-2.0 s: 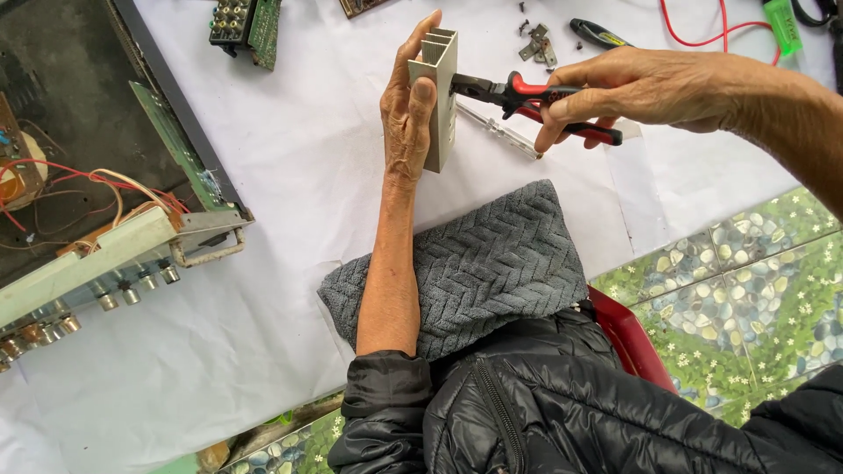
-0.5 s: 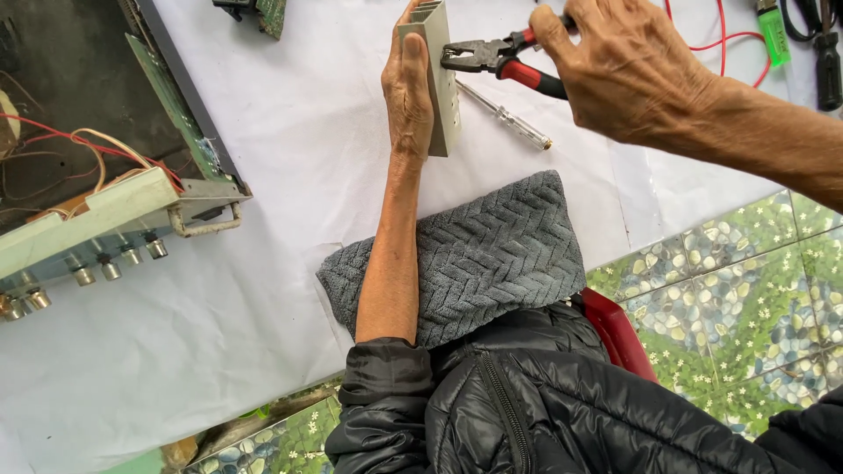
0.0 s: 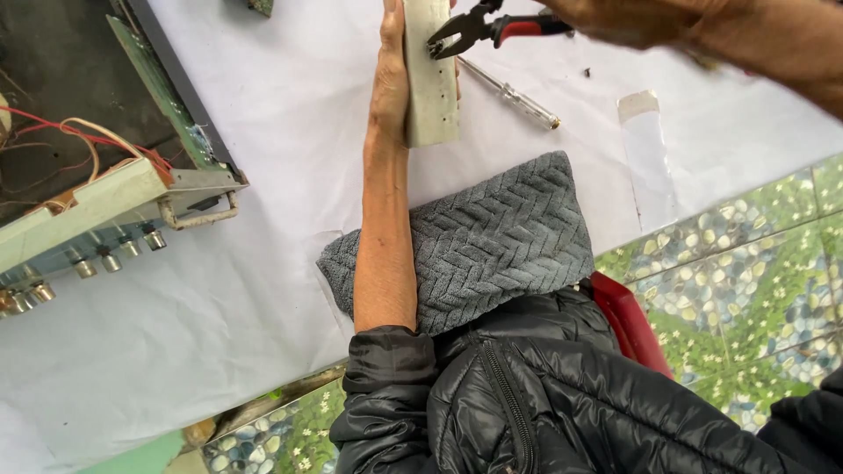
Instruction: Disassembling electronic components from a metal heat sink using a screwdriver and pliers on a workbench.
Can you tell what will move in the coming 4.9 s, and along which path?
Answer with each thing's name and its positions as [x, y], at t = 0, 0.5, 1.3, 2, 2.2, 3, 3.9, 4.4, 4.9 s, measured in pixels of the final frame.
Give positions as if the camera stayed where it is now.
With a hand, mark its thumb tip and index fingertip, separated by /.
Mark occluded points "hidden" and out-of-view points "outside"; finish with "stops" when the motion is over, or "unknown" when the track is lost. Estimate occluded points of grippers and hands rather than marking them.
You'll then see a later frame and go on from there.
finned aluminium heat sink: [431, 66] [444, 66] [423, 39] [422, 42] [425, 41] [434, 53] [449, 54] [442, 49] [435, 48]
red and black pliers: [512, 23] [509, 15] [529, 61] [507, 99] [498, 98] [507, 100] [529, 103] [527, 85] [517, 86]
left hand: [389, 11]/[453, 14] [405, 4]/[481, 16] [382, 20]/outside [377, 14]/outside [381, 13]/outside [383, 20]/[440, 3] [411, 17]/outside [405, 7]/outside [397, 11]/outside

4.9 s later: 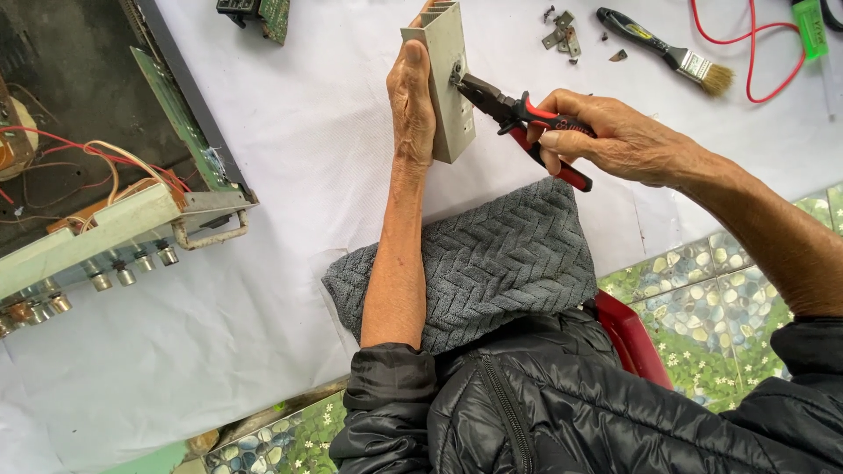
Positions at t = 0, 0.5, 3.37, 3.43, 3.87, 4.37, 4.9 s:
red and black pliers: [524, 118] [530, 105] hidden [516, 36] [535, 73] [527, 95] [543, 87]
left hand: [409, 50]/[438, 5] [431, 53]/[446, 2] [391, 44]/[463, 23] [387, 43]/[460, 22] [386, 60]/[419, 21] [410, 61]/[413, 7] [448, 71]/[438, 9]
right hand: [544, 138]/[541, 148] [547, 144]/[545, 124] unknown

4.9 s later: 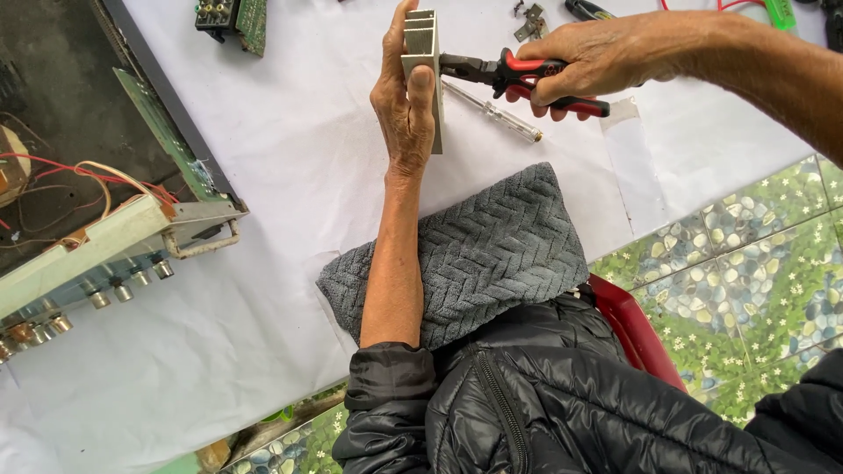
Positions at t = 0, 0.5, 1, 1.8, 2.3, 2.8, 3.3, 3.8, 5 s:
finned aluminium heat sink: [427, 79] [420, 83] [413, 89] [412, 80] [414, 83] [425, 95] [444, 100] [448, 94] [414, 83]
red and black pliers: [514, 78] [498, 52] [493, 38] [484, 111] [483, 120] [498, 129] [515, 134] [524, 110] [498, 81]
left hand: [418, 69]/[405, 10] [384, 45]/[394, 6] [355, 46]/[429, 12] [352, 50]/[416, 24] [357, 51]/outside [389, 82]/[446, 7] [432, 81]/[481, 33] [438, 70]/[468, 21] [372, 55]/[397, 5]
right hand: [530, 104]/[529, 109] [548, 44]/[524, 29] [539, 37]/[516, 17] [498, 121]/[510, 144] [513, 122]/[518, 155] [542, 127]/[518, 172] [529, 137]/[557, 159] [537, 138]/[552, 122] [530, 121]/[514, 92]

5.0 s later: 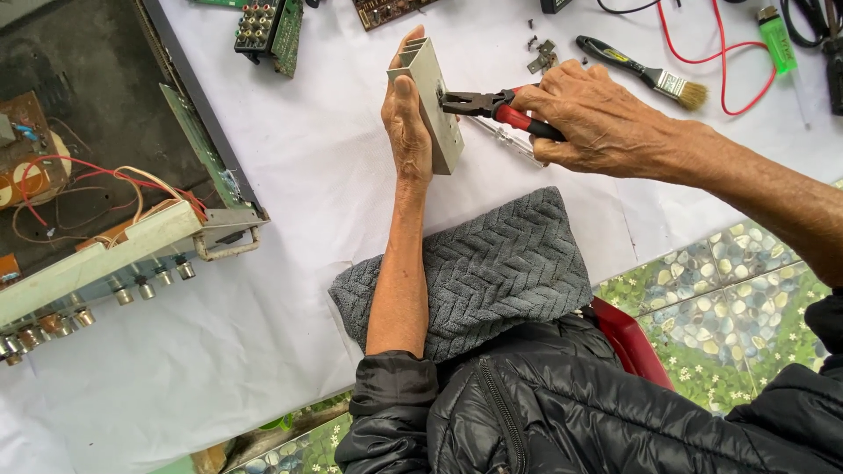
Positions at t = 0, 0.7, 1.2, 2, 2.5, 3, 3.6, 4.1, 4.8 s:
red and black pliers: [511, 107] [505, 104] [501, 95] [496, 89] [503, 76] [510, 62] [508, 100] [508, 114] [522, 94]
left hand: [397, 80]/[421, 36] [396, 82]/[412, 40] [388, 82]/[410, 41] [388, 79]/[405, 45] [386, 63]/[442, 50] [378, 71]/[441, 45] [398, 80]/[408, 34] [406, 87]/[413, 37] [425, 89]/[425, 35]
right hand: [540, 144]/[526, 117] [528, 126]/[515, 69] [531, 89]/[523, 72] [534, 90]/[523, 65] unknown

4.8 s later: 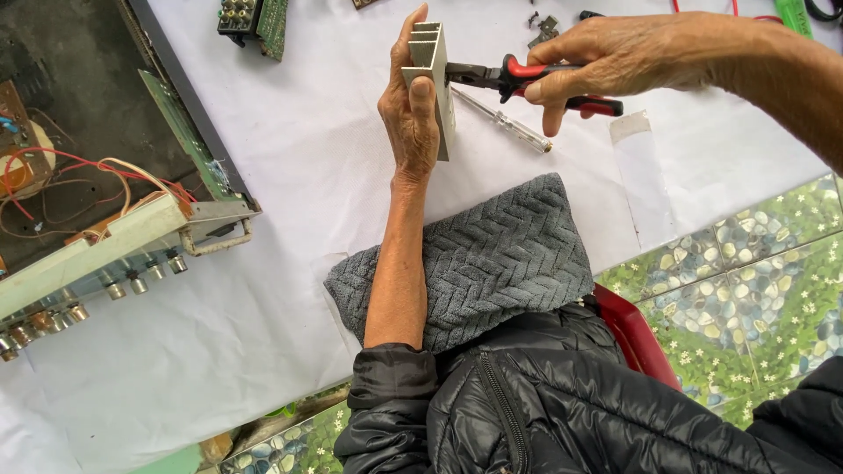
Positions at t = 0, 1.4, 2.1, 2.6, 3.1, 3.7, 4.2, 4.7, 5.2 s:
finned aluminium heat sink: [435, 91] [428, 90] [422, 103] [422, 95] [407, 88] [424, 88] [420, 87] [408, 89] [434, 93]
red and black pliers: [520, 82] [504, 67] [483, 60] [509, 64] [603, 14] [499, 155] [471, 171] [469, 161] [498, 143]
left hand: [418, 78]/[418, 18] [397, 60]/[406, 15] [383, 50]/[467, 30] [360, 56]/[425, 22] [341, 64]/[393, 5] [362, 61]/[412, 2] [366, 63]/outside [344, 68]/[416, 26] [396, 70]/[447, 37]
right hand: [522, 96]/[533, 123] [551, 70]/[532, 47] [545, 31]/[498, 24] [545, 87]/[511, 60] [587, 92]/[555, 28] [512, 186]/[464, 165] [487, 212]/[433, 180] [478, 212]/[433, 169] [524, 190]/[484, 149]

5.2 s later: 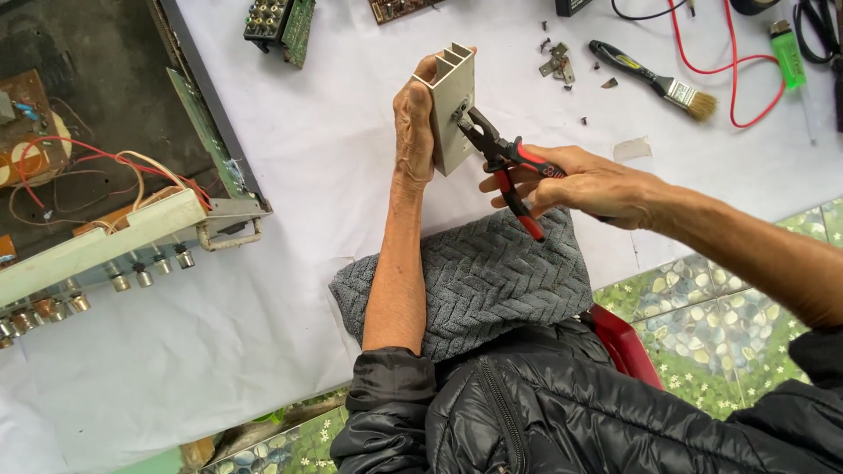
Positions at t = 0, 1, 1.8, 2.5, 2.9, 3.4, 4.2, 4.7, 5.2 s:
finned aluminium heat sink: [450, 109] [468, 112] [433, 110] [414, 100] [417, 99] [396, 103] [427, 108] stops
red and black pliers: [510, 159] [537, 136] [501, 89] [615, 137] [699, 155] stops
clear-handled tester screwdriver: [508, 155] [508, 155] [508, 155] [508, 155] [508, 155] [508, 155] [504, 104] stops
left hand: [418, 86]/[466, 58] [454, 95]/[474, 71] [389, 75]/[427, 82] [366, 66]/[405, 61] [362, 72]/[403, 54] [332, 86]/[387, 54] [368, 74]/[433, 51] [377, 69]/[438, 50] [378, 70]/[436, 50]
right hand: [532, 206]/[494, 165] [556, 159]/[553, 152] [510, 80]/[514, 58] [589, 165]/[610, 119] [674, 166]/[706, 132] [509, 182]/[517, 149] [517, 116]/[507, 97] stops

